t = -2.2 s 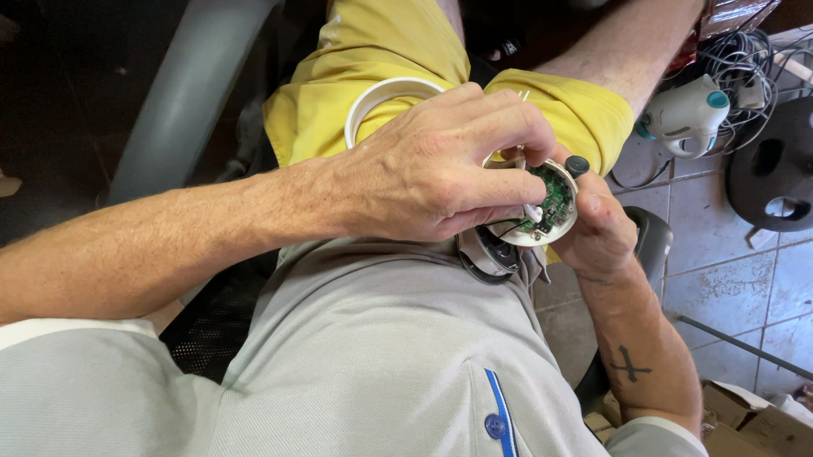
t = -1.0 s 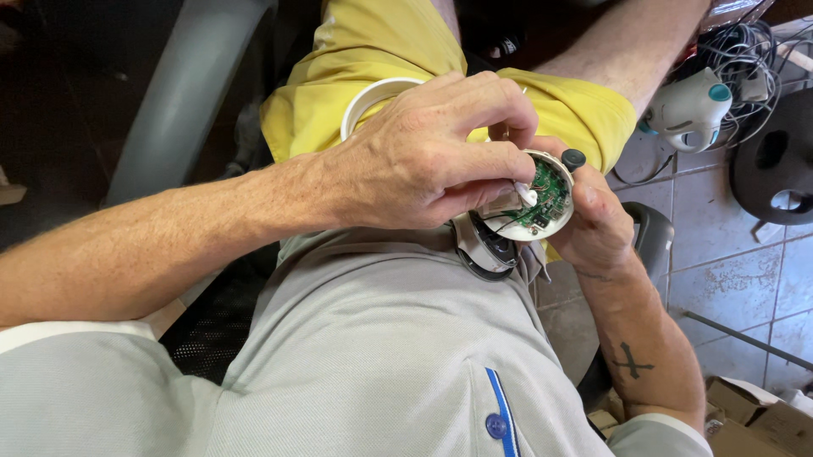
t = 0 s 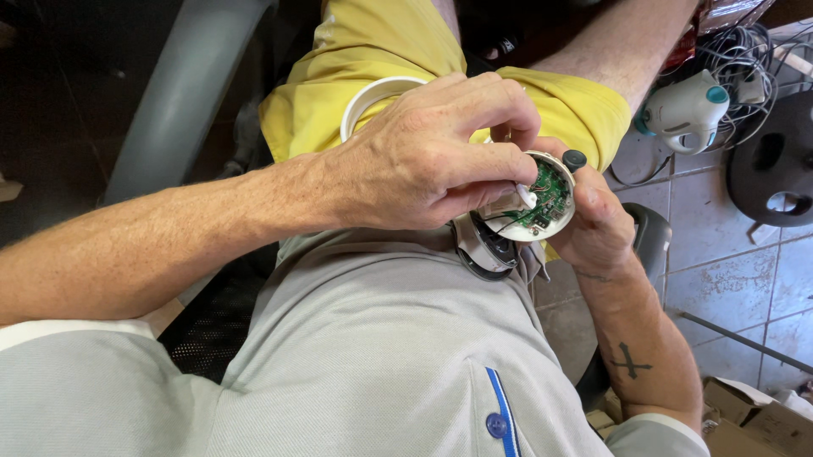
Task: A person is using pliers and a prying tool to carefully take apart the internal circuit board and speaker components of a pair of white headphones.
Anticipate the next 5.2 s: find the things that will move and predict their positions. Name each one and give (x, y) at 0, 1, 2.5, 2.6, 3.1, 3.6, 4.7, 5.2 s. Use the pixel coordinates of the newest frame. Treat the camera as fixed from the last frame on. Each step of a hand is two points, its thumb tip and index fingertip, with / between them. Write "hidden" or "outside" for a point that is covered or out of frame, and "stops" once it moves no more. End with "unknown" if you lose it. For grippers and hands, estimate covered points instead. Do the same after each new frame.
white earcup with green circuit board: (533, 198) (553, 151) (554, 116) (554, 117) (579, 138) (584, 162) (540, 120) (529, 107)
round black speaker mounting plate: (488, 245) (488, 245) (505, 171) (503, 171) (502, 199) (481, 231) (543, 184) (537, 176)
black and yellow screwdriver: (574, 161) (582, 124) (596, 85) (594, 87) (637, 111) (649, 150) (579, 121) (582, 118)
small round black speaker driver: hidden hidden hidden hidden hidden hidden (577, 173) (557, 162)
left hand: (529, 177)/(526, 177) (555, 121)/(549, 119) (496, 142)/(506, 130) (500, 139)/(523, 131) (522, 154)/(515, 168) (521, 189)/(519, 187) (542, 165)/(525, 154) (531, 147)/(526, 136)
right hand: (580, 192)/(552, 199) (594, 149)/(523, 129) (600, 92)/(541, 80) (600, 94)/(538, 82) (619, 161)/(577, 85) (596, 228)/(592, 106) (554, 139)/(524, 109) (578, 139)/(528, 105)

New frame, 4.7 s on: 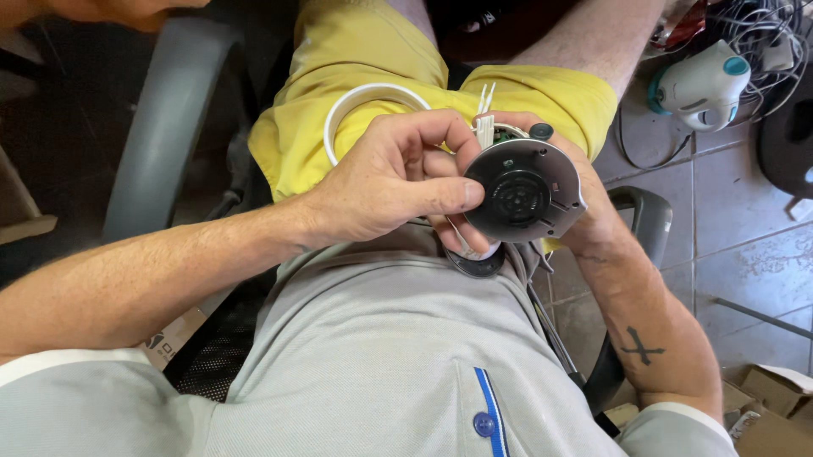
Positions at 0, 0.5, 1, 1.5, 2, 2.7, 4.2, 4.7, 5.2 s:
white earcup with green circuit board: (503, 133) (488, 124) (510, 175) (511, 182) (512, 186) (496, 162) (501, 196) (491, 181) (494, 181)
round black speaker mounting plate: (523, 190) (514, 183) (450, 214) (444, 219) (445, 223) (491, 216) (449, 233) (458, 230) (464, 243)
black and yellow screwdriver: (541, 132) (540, 131) (554, 145) (559, 159) (559, 170) (541, 158) (548, 164) (542, 195) outside
small round black speaker driver: (518, 198) (503, 186) hidden hidden hidden (487, 216) hidden hidden hidden
left hand: (481, 193)/(470, 180) (475, 173)/(472, 161) (468, 168)/(466, 164) (475, 173)/(463, 174) (477, 173)/(462, 180) (477, 175)/(467, 182) (436, 202)/(460, 193) (444, 201)/(458, 190) (435, 209)/(449, 206)
right hand: (515, 154)/(489, 123) (533, 156)/(491, 120) (549, 180)/(501, 123) (544, 204)/(508, 128) (539, 214)/(506, 136) (505, 170)/(486, 141) (522, 168)/(520, 155) (508, 199)/(506, 170) outside

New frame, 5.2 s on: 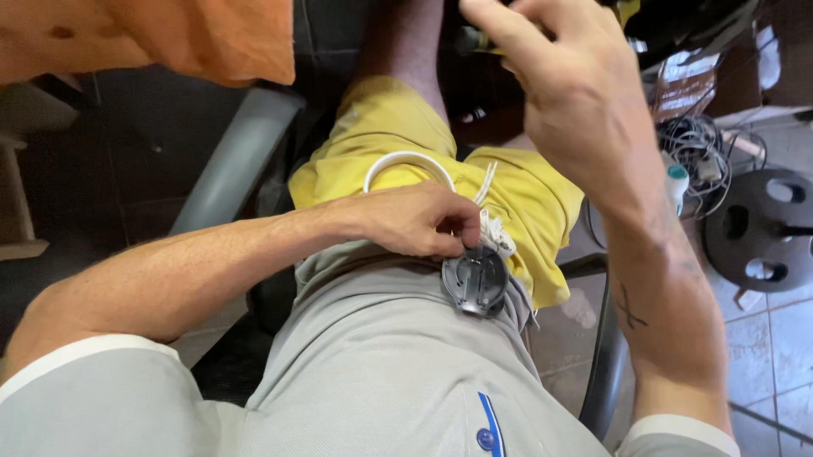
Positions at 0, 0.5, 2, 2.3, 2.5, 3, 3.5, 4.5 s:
round black speaker mounting plate: (475, 279) (466, 278) (483, 291) (482, 294) (479, 295) (489, 295) (483, 298) (473, 302)
black and yellow screwdriver: (475, 41) outside hidden hidden hidden hidden hidden hidden
thin metal prying tool: hidden hidden hidden hidden hidden (358, 65) (456, 220) (440, 259)
left hand: (454, 249)/(464, 249) (437, 245)/(451, 247) unknown
right hand: (518, 48)/(474, 0) outside (475, 316)/(476, 242) (473, 322)/(472, 252) (473, 331)/(469, 253) (478, 322)/(475, 255) (471, 324)/(467, 264) (463, 325)/(461, 270)

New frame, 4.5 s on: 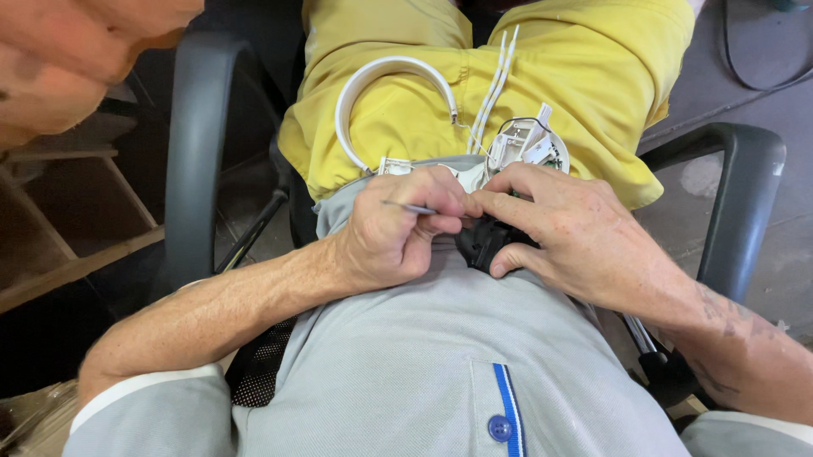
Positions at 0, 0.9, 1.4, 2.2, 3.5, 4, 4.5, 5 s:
round black speaker mounting plate: (492, 242) (502, 229) (515, 219) (561, 161) (549, 142) (547, 148) (545, 142) (549, 130)
thin metal prying tool: (419, 209) (408, 245) (387, 157) (503, 162) (482, 141) (476, 139) (470, 131) (480, 146)
small round black speaker driver: hidden hidden hidden (511, 179) (499, 175) (497, 176) (494, 168) (489, 180)
left hand: (454, 212)/(453, 210) (440, 250)/(444, 242) (396, 152)/(394, 165) (518, 199)/(512, 153) (494, 169)/(499, 150) (491, 169)/(497, 152) (492, 161)/(491, 144) (483, 177)/(488, 156)
right hand: (483, 271)/(469, 206) (486, 262)/(478, 188) (507, 262)/(477, 175) (577, 196)/(526, 94) (566, 139)/(563, 98) (591, 134)/(574, 82) (586, 136)/(568, 90) (595, 114)/(578, 75)

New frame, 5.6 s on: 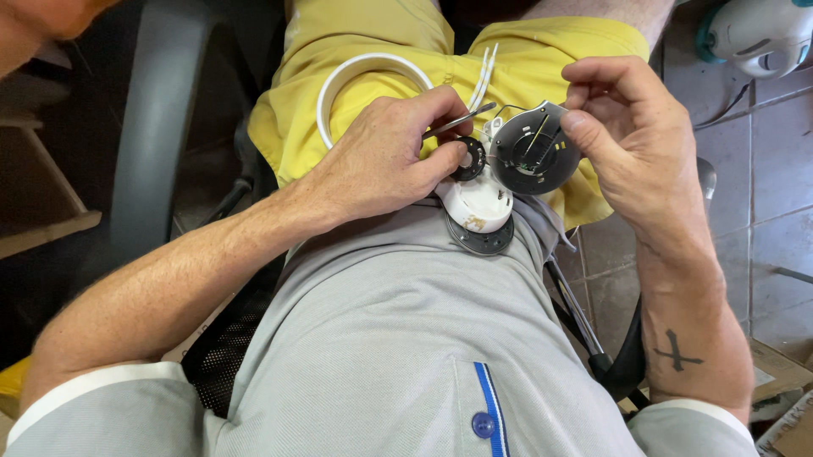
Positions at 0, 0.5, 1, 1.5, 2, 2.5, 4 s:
round black speaker mounting plate: (536, 150) (521, 151) (513, 148) (510, 130) (518, 133) (520, 131) (493, 109)
thin metal prying tool: (459, 121) (463, 125) (479, 119) (488, 96) (503, 119) (505, 110) (505, 119)
left hand: (458, 150)/(458, 140) (477, 143)/(461, 141) (494, 144)/(492, 125) (489, 128)/(472, 121) (490, 134)/(473, 126) (501, 129)/(474, 129) (491, 133)/(478, 122)
right hand: (566, 114)/(568, 75) (542, 124)/(548, 73) (531, 148)/(535, 87) (519, 144)/(560, 148) (500, 150)/(549, 157) (482, 166)/(540, 122) (488, 139)/(501, 86)

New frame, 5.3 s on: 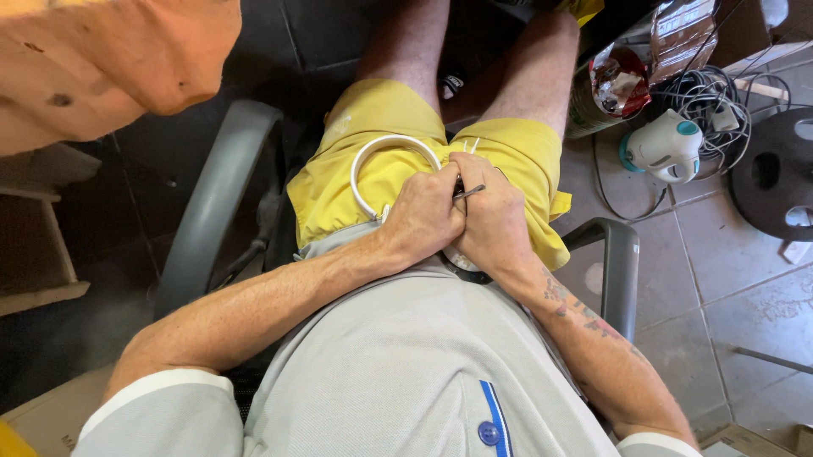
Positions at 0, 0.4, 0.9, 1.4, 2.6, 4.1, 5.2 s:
round black speaker mounting plate: (459, 190) (456, 190) (455, 190) (452, 192) (455, 201) (472, 199) (485, 206)
left hand: (456, 194)/(455, 193) (457, 193)/(455, 194) (459, 194)/(456, 195) (457, 195)/(455, 196) (467, 201)/(471, 182) (472, 208)/(464, 182) (469, 190)/(464, 195)
right hand: (445, 203)/(450, 160) (460, 199)/(449, 159) (462, 201)/(451, 161) (465, 201)/(449, 161) (452, 205)/(450, 165) (456, 228)/(461, 165) (481, 208)/(494, 191)

